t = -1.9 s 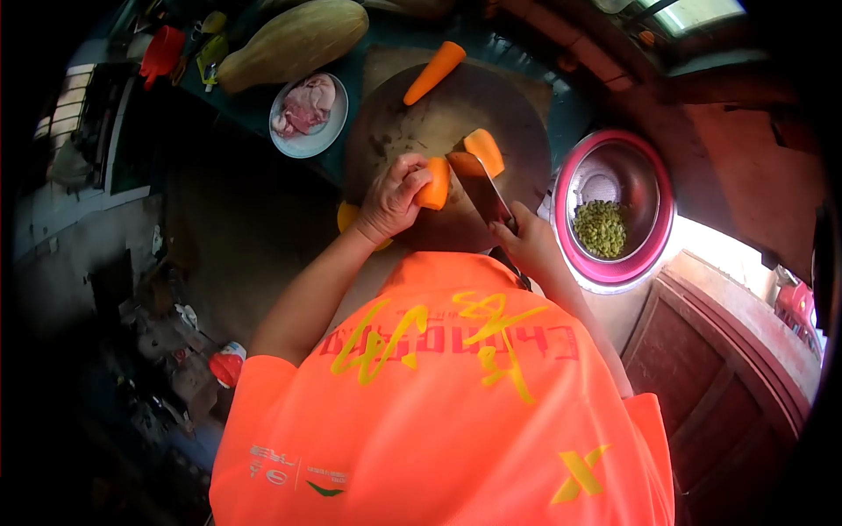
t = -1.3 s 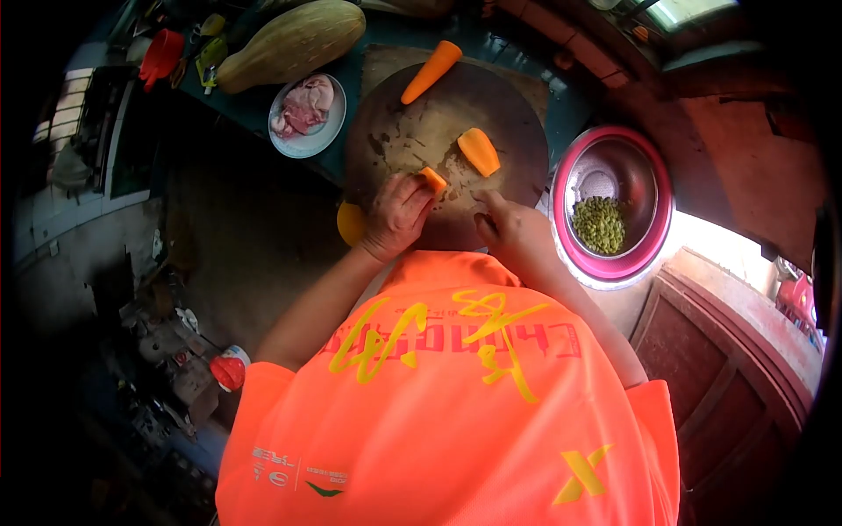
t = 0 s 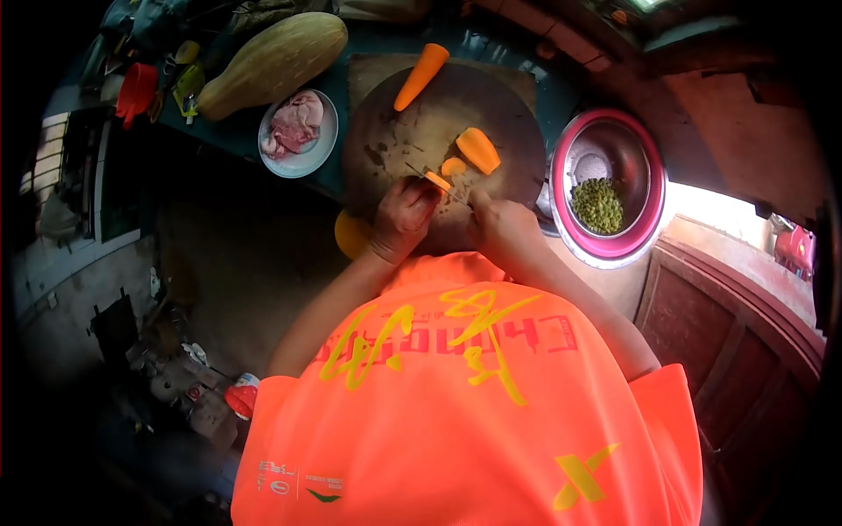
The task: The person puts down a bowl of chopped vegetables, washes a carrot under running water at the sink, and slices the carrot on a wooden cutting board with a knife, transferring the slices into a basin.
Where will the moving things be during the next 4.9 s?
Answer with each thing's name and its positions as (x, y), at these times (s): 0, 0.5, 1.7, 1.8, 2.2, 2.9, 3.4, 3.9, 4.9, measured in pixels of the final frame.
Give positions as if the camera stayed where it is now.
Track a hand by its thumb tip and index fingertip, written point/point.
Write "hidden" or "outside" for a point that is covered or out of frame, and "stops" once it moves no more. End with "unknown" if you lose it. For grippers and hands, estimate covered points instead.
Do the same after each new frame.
cleaver with wooden handle: (445, 189) (448, 185) (493, 133) (505, 120) (496, 107) stops
thick carrot chunk: (434, 183) (434, 182) (433, 191) (432, 192) (429, 191) (407, 166) stops
left hand: (433, 199)/(440, 191) (431, 199)/(436, 194) (434, 203)/(432, 182) (433, 205)/(429, 179) (433, 207)/(421, 176) (401, 186)/(384, 167) (329, 241)/(325, 237) (373, 216)/(370, 207) (424, 150)/(427, 147)
right hand: (479, 219)/(481, 211) (475, 208)/(477, 202) (510, 174)/(519, 153) (522, 165)/(530, 141) (516, 154)/(514, 127) (502, 191)/(495, 177) (465, 234)/(475, 231) (456, 249)/(463, 231) (462, 249)/(464, 233)

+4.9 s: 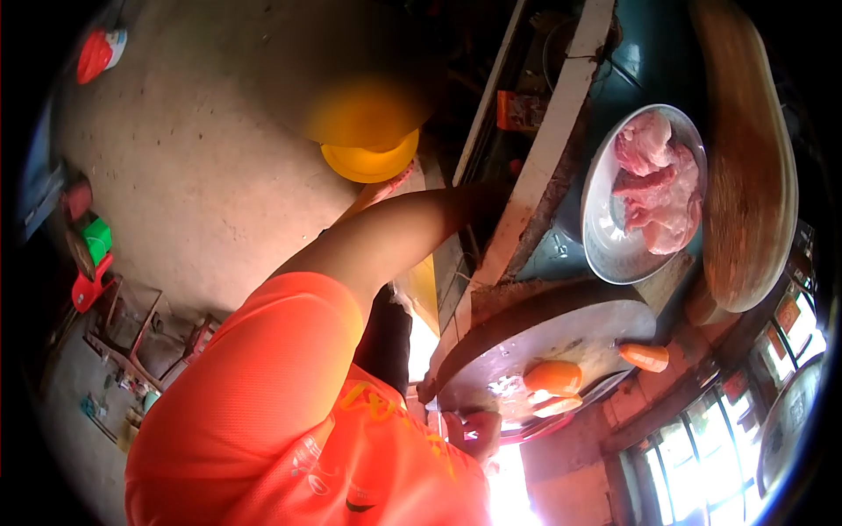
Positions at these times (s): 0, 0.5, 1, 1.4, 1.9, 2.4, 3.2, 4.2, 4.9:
cleaver with wooden handle: (599, 391) (599, 391) (599, 391) (599, 391) (599, 391) (599, 391) (585, 391) (567, 402) (567, 361)
short carrot half: (558, 405) (558, 405) (558, 405) (558, 405) (570, 398) (631, 379) stops
small carrot end slices: (541, 396) (541, 396) (541, 396) (546, 402) hidden hidden hidden (591, 410) (591, 410)
left hand: (509, 218)/(511, 216) (498, 191)/(506, 187) (510, 352)/(501, 349) (547, 438)/(568, 448) (546, 415)/(552, 414) (536, 415)/(554, 412) (568, 410)/(578, 410) (554, 412)/(569, 414) (553, 409)/(567, 408)
right hand: (449, 412)/(472, 417) (449, 411)/(473, 420) (456, 424)/(474, 429) (559, 448)/(568, 451) (558, 418)/(582, 414) (623, 396)/(638, 392) (549, 435)/(574, 427) (547, 464)/(561, 458) (539, 425)/(548, 424)

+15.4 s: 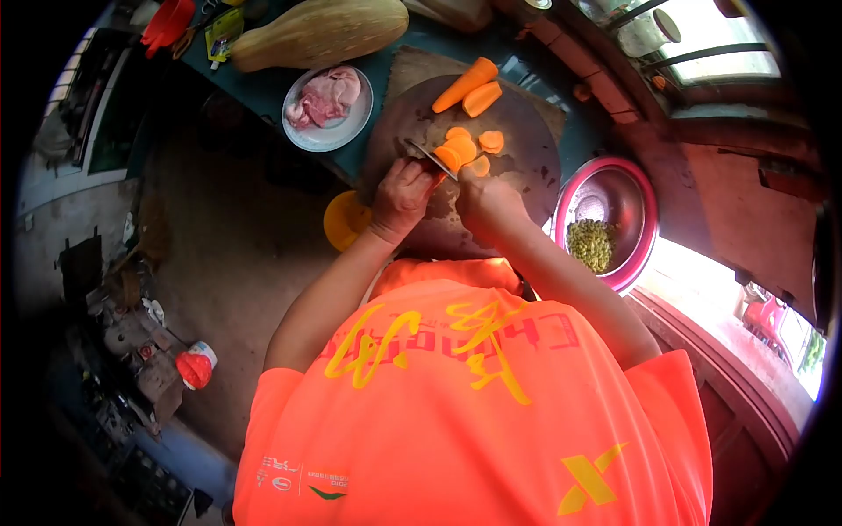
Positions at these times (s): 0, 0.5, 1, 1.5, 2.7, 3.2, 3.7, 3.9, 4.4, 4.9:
cleaver with wooden handle: (437, 163) (476, 192) (482, 213) stops
thick carrot chunk: (435, 178) (436, 177) (443, 181) hidden hidden (474, 194) hidden hidden hidden hidden
left hand: (432, 179)/(436, 173) (436, 178)/(437, 174) (446, 179)/(451, 169) (482, 194)/(490, 186) (479, 181)/(484, 175) (489, 192)/(495, 184) (487, 186)/(491, 179) (490, 200)/(496, 194) (488, 212)/(489, 203) (482, 201)/(486, 199)
right hand: (464, 200)/(469, 189) (499, 210)/(507, 200) (513, 250)/(519, 223) (516, 244)/(513, 216) (677, 215)/(689, 203) (600, 324)/(606, 324) (542, 264)/(540, 252) (526, 248)/(521, 248) (527, 241)/(522, 246) (529, 260)/(525, 264)

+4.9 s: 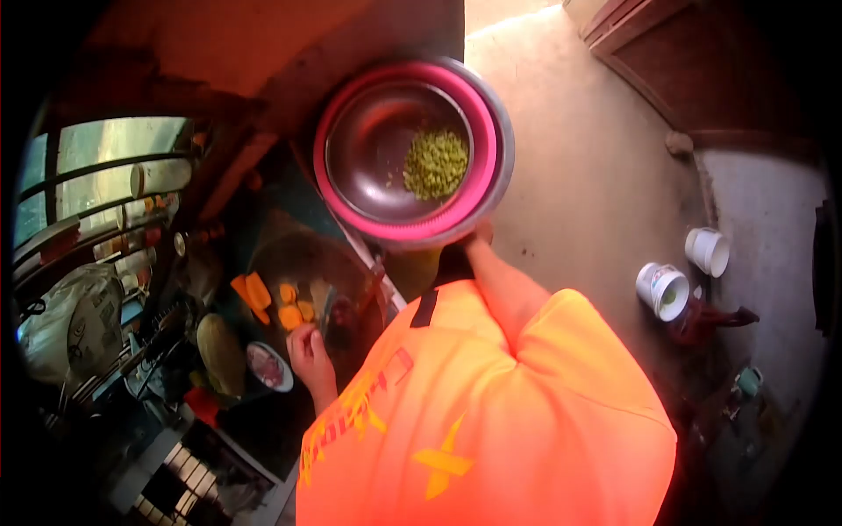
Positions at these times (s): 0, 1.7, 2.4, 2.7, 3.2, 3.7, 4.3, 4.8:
cleaver with wooden handle: (342, 310) (342, 310) (342, 310) (342, 310) (342, 310) (345, 313) (339, 276) (343, 297)
bunch of round carrot slices: (289, 317) (289, 317) (289, 317) (289, 317) (290, 317) (302, 302) stops
round metal mesh strainer: hidden outside (390, 156) (395, 153) (356, 191) stops
left hand: (315, 335)/(314, 330) (292, 352)/(289, 350) (291, 339)/(288, 336) (294, 348)/(290, 344) (302, 337)/(275, 332) (308, 315)/(278, 309) (299, 314)/(279, 314) (301, 314)/(287, 315)
right hand: (463, 213)/(472, 214) (559, 34)/(590, 19) (460, 179)/(464, 169) (444, 174)/(456, 174) (391, 262)/(394, 251) (370, 304)/(351, 296) (366, 296)/(374, 296) (362, 311)/(376, 310)

